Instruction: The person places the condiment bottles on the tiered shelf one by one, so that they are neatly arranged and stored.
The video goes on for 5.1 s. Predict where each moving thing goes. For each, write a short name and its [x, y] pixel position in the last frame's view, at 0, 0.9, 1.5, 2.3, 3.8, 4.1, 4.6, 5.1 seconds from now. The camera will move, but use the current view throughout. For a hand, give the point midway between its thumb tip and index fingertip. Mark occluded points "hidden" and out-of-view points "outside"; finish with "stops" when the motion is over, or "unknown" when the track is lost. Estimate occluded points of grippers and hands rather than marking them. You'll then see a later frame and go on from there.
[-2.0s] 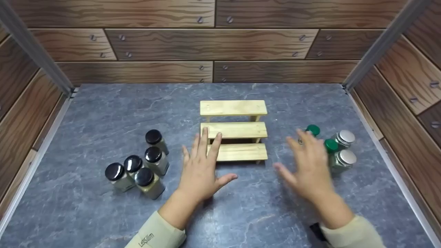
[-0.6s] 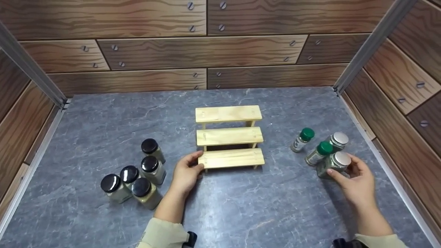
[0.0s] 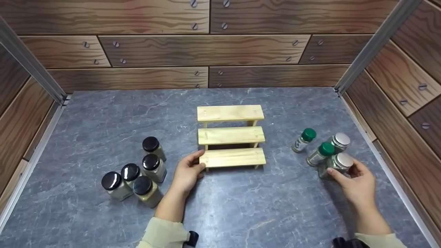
silver-capped glass herb jar: [336, 165] [278, 115] [225, 94] [210, 98] [206, 102] stops
right hand: [340, 167] [281, 118] [229, 95] [214, 98] [263, 96] [333, 101] [352, 138] [340, 147]

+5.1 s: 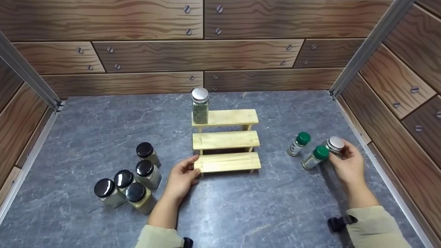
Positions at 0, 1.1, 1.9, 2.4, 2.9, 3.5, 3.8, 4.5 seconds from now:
silver-capped glass herb jar: [332, 147] [337, 148] [342, 124] [277, 100] [234, 102] [227, 105] stops
right hand: [335, 150] [340, 151] [342, 125] [280, 102] [238, 103] [230, 104] [230, 105] [243, 104]

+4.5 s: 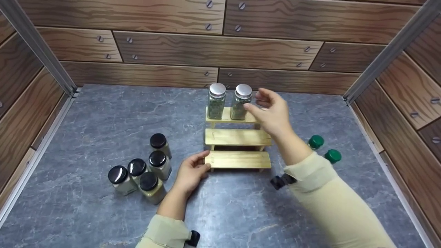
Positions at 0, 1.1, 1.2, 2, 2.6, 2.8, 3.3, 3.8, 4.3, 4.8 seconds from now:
green-capped spice bottle: [331, 157] [331, 157] [331, 157] [328, 161] [334, 155] [338, 148] [306, 113] [273, 105] [266, 104] [266, 103]
right hand: [259, 102] [342, 153] [340, 156] [333, 161] [338, 154] [341, 148] [310, 113] [279, 104] [271, 103] [277, 104]

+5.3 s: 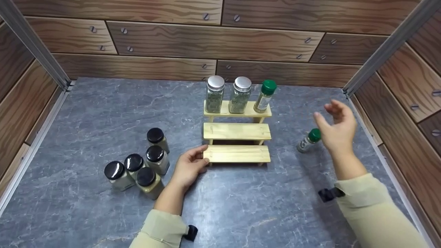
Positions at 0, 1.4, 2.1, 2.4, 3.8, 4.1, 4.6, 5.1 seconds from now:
green-capped spice bottle: [309, 141] [310, 141] [292, 127] [271, 123] [213, 120] stops
right hand: [325, 112] [315, 141] [296, 128] [275, 125] [220, 122] [220, 122] [222, 123] [284, 133]

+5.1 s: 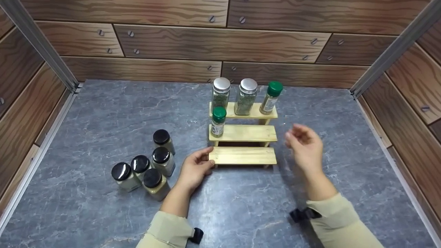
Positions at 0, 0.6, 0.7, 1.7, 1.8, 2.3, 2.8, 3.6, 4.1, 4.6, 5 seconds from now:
black-capped jar of tan spice: [156, 184] [156, 184] [156, 184] [156, 184] [156, 184] [156, 184] [158, 184] [183, 185] [231, 156] [253, 127] [252, 123]
left hand: [220, 157] [220, 157] [220, 157] [183, 182] [167, 184] [163, 185] [164, 185] [192, 184] [238, 157] [258, 129] [256, 124]
right hand: [290, 135] [277, 156] stops

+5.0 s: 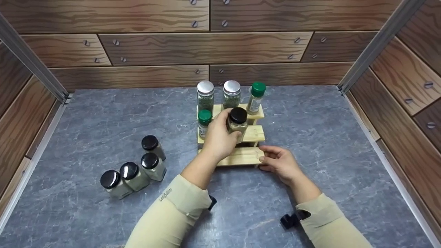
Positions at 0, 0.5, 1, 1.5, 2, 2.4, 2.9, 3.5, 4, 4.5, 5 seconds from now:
black-capped jar of pale spice: [154, 167] [154, 167] [154, 167] [154, 167] [154, 167] [154, 167] [154, 167] [154, 167] [159, 165] [164, 163] [174, 166]
left hand: [243, 125] [240, 124] [243, 123] [241, 122] [239, 122] [241, 124] [209, 150] [169, 168] [169, 162] [172, 162] [183, 164]

